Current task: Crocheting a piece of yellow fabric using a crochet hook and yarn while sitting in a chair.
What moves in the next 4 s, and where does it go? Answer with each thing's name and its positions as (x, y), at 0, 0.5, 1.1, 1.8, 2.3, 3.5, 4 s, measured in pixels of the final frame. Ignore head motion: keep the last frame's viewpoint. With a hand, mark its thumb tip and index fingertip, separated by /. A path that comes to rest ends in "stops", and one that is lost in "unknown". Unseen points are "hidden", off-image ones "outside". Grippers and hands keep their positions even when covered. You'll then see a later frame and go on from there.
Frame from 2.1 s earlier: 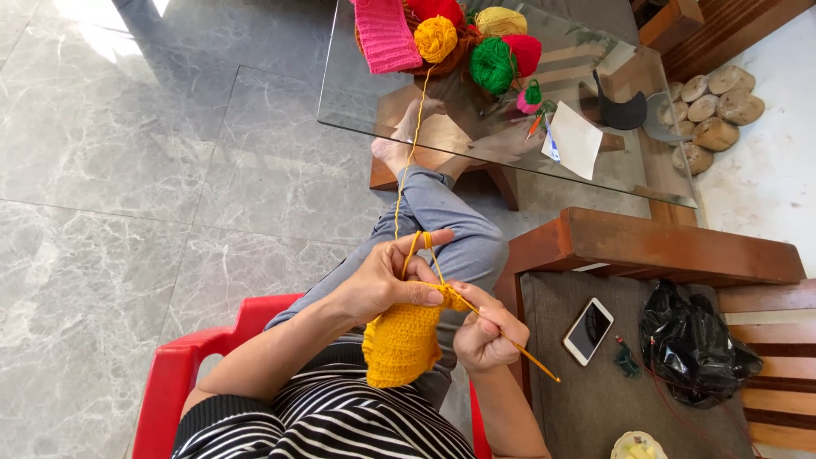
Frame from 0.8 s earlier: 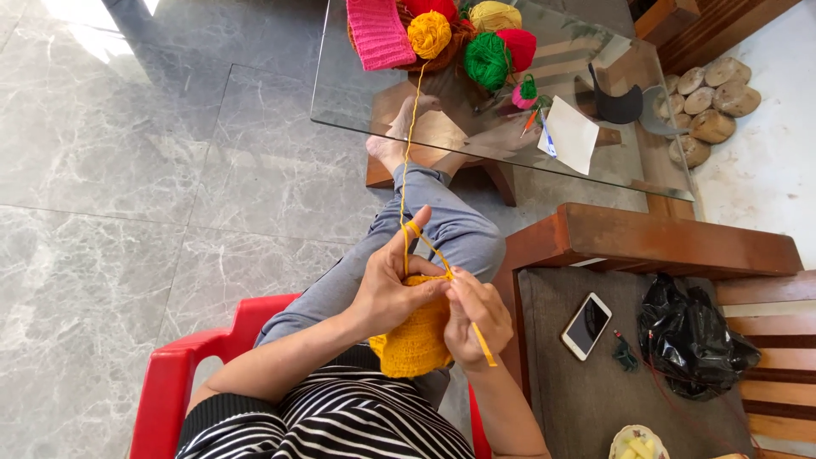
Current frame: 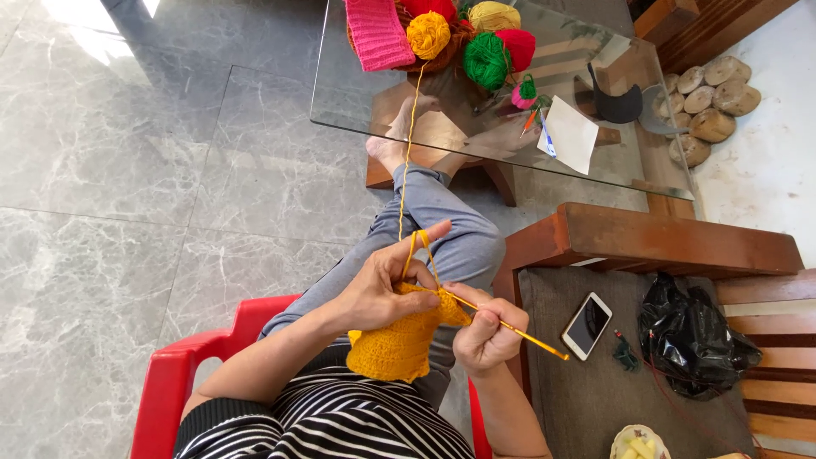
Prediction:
yellow crocheted fabric: (396, 342) (406, 349) (410, 344) (393, 347) (374, 366) (420, 320) (415, 342)
gold crochet hook: (505, 324) (513, 298) (460, 318) (507, 335) (513, 332) (475, 331) (493, 277)
left hand: (441, 306)/(449, 224) (440, 311)/(459, 250) (453, 302)/(448, 224) (433, 304)/(455, 244) (417, 327)/(466, 293) (448, 297)/(452, 235) (449, 307)/(461, 258)
right hand: (493, 312)/(482, 306) (512, 296)/(499, 297) (443, 302)/(445, 299) (494, 329)/(485, 315) (507, 336)/(492, 327) (459, 308)/(463, 299) (506, 272)/(490, 276)

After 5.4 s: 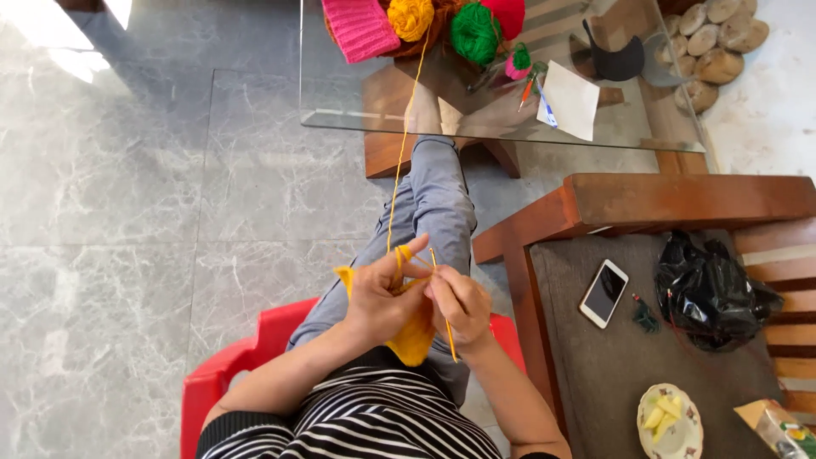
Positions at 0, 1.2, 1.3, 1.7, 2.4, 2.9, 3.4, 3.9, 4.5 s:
yellow crocheted fabric: (412, 334) (376, 359) (378, 355) (371, 375) (384, 355) (410, 364) (377, 389) (378, 372) (379, 371)
gold crochet hook: (444, 306) (439, 374) (442, 374) (481, 339) (474, 326) (498, 353) (470, 363) (465, 358) (450, 372)
left hand: (421, 282)/(429, 260) (399, 317)/(410, 290) (395, 308)/(412, 289) (416, 344)/(435, 301) (380, 276)/(389, 311) (328, 307)/(319, 312) (370, 400)/(384, 216) (354, 321)/(412, 287) (414, 341)/(422, 254)
right hand: (431, 287)/(431, 282) (417, 340)/(415, 337) (416, 339)/(414, 334) (482, 338)/(462, 336) (476, 320)/(461, 323) (506, 353)/(484, 358) (460, 367)/(442, 363) (460, 361)/(445, 356) (435, 357)/(434, 344)

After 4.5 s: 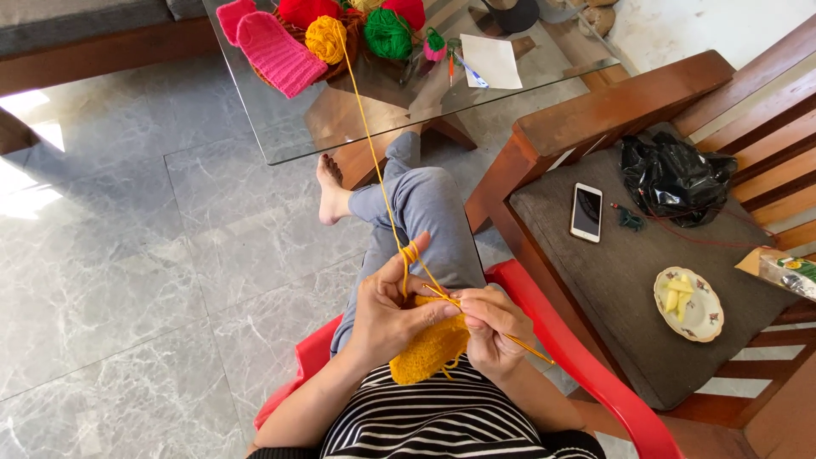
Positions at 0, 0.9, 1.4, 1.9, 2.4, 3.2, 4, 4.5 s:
yellow crocheted fabric: (430, 347) (426, 350) (413, 362) (450, 350) (475, 349) (477, 358) (418, 346) (422, 348)
gold crochet hook: (490, 325) (497, 329) (509, 302) (492, 301) (517, 298) (533, 313) (467, 316) (508, 326)
left hand: (450, 310)/(428, 235) (455, 316)/(445, 246) (443, 324)/(458, 281) (458, 310)/(451, 249) (444, 289)/(430, 287) (404, 286)/(446, 270) (453, 313)/(416, 222) (445, 307)/(427, 225)
right hand: (472, 317)/(467, 307) (484, 334)/(478, 318) (512, 303)/(493, 306) (485, 297)/(469, 295) (526, 298)/(507, 300) (537, 314)/(520, 314) (446, 311)/(453, 312) (490, 314)/(481, 310)

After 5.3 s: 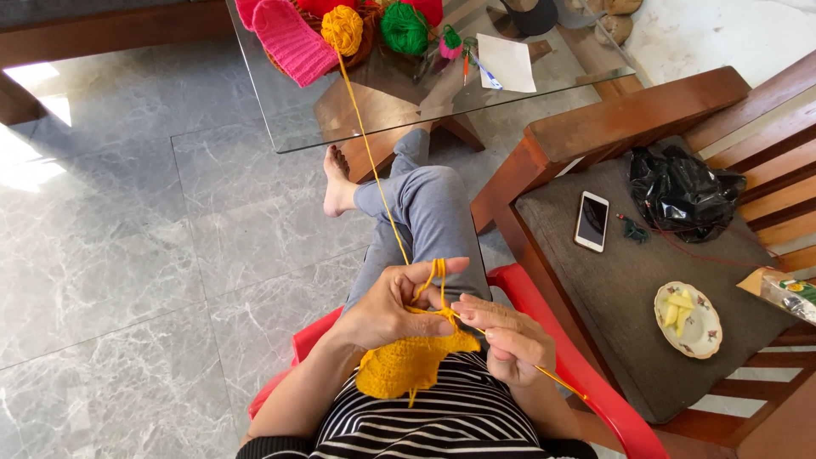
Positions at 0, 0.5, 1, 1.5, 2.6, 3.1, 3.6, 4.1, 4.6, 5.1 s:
yellow crocheted fabric: (405, 360) (400, 374) (421, 363) (427, 370) (429, 365) (428, 365) (414, 376) (404, 365) (402, 361) (439, 341)
gold crochet hook: (519, 353) (524, 347) (526, 349) (514, 362) (514, 343) (519, 352) (524, 362) (523, 345) (523, 326) (507, 288)
left hand: (451, 330)/(467, 262) (440, 338)/(478, 284) (456, 327)/(451, 240) (460, 332)/(450, 238) (465, 322)/(439, 234) (462, 320)/(433, 228) (448, 330)/(466, 252) (448, 324)/(466, 262) (444, 318)/(461, 268) (464, 306)/(446, 235)
right hand: (501, 351)/(494, 342) (515, 349)/(496, 342) (513, 346)/(497, 335) (500, 366)/(493, 345) (502, 346)/(490, 335) (508, 351)/(494, 337) (516, 365)/(506, 350) (514, 346)/(497, 339) (514, 325)/(490, 315) (505, 286)/(490, 292)

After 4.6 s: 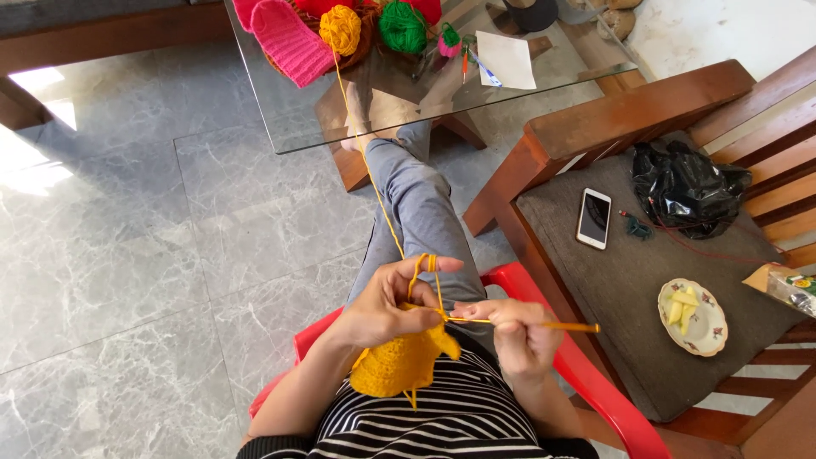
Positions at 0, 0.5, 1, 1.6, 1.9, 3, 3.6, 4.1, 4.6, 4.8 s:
yellow crocheted fabric: (399, 360) (436, 340) (422, 338) (439, 343) (436, 344) (437, 346) (417, 360) (411, 361) (419, 346) (410, 337)
gold crochet hook: (520, 324) (505, 286) (518, 307) (504, 288) (507, 313) (513, 302) (504, 335) (506, 308) (522, 293) (503, 287)
left hand: (441, 317)/(458, 266) (462, 305)/(443, 233) (453, 300)/(442, 239) (454, 301)/(457, 247) (456, 296)/(446, 233) (454, 303)/(460, 251) (439, 312)/(464, 260) (436, 315)/(463, 264) (443, 310)/(454, 253) (438, 300)/(449, 253)
right hand: (511, 323)/(487, 313) (502, 284)/(488, 290) (506, 308)/(490, 300) (502, 288)/(487, 290) (496, 307)/(486, 297) (504, 298)/(493, 295) (486, 328)/(477, 321) (502, 310)/(490, 306) (526, 293)/(507, 292) (480, 286)/(473, 280)

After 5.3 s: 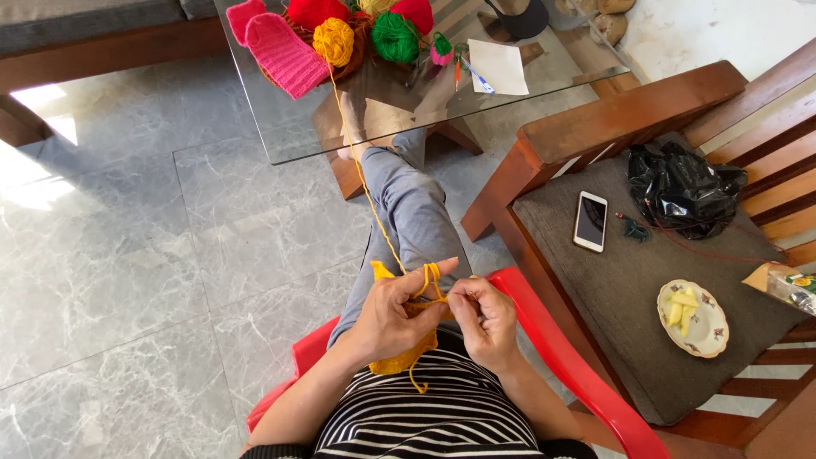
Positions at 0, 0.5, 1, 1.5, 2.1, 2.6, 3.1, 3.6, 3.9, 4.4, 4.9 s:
yellow crocheted fabric: (405, 349) (410, 348) (416, 347) (420, 346) (418, 336) (417, 334) (419, 336) (430, 337) (427, 341) (420, 346) (418, 337)
gold crochet hook: hidden hidden hidden hidden (537, 297) (508, 308) (490, 304) (478, 312) (474, 310) (482, 284) (498, 279)
left hand: (442, 309)/(455, 274) (450, 304)/(454, 263) (443, 301)/(447, 272) (451, 310)/(457, 270) (448, 294)/(448, 277) (442, 294)/(445, 277) (439, 294)/(440, 263) (455, 298)/(428, 230) (453, 301)/(422, 227) (454, 322)/(440, 238) (444, 314)/(448, 263)
right hand: (452, 296)/(447, 300) (462, 290)/(457, 304) (463, 288)/(454, 292) (470, 290)/(463, 300) (536, 295)/(503, 293) (502, 308)/(484, 303) (475, 304)/(474, 297) (469, 314)/(464, 301) (456, 307)/(451, 292) (498, 279)/(479, 283) (510, 271)/(496, 278)

